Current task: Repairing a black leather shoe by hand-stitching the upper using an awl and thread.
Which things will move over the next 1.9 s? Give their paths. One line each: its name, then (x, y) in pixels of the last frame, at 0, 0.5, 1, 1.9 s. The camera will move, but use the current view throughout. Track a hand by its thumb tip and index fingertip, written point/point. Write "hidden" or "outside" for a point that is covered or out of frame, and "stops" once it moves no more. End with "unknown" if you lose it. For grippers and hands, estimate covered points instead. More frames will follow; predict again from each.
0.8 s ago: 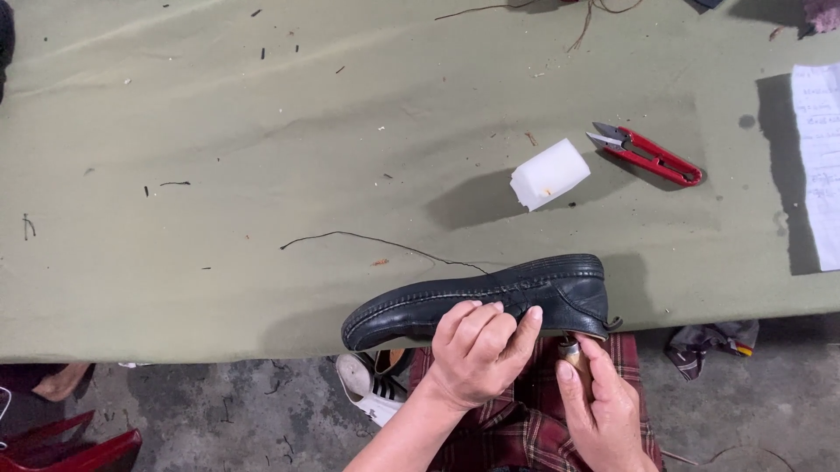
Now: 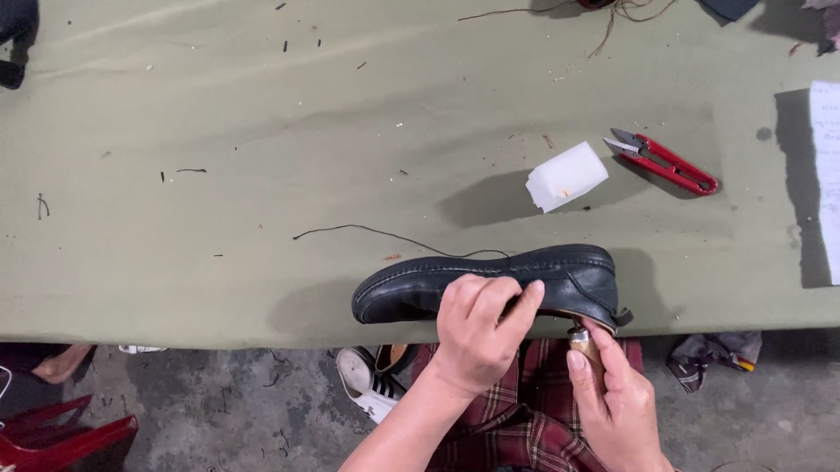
black leather shoe: (486, 287) (475, 273) (475, 268) (471, 263)
wooden-handled awl: (581, 344) (556, 325) (698, 267) (665, 82)
white wax block: (567, 177) (567, 177) (567, 177) (650, 90)
left hand: (526, 286)/(539, 288) (470, 255)/(502, 247) (479, 241)/(507, 238) (472, 231)/(497, 228)
right hand: (578, 362)/(588, 321) (552, 348)/(565, 299) (671, 286)/(668, 272) (648, 98)/(695, 84)

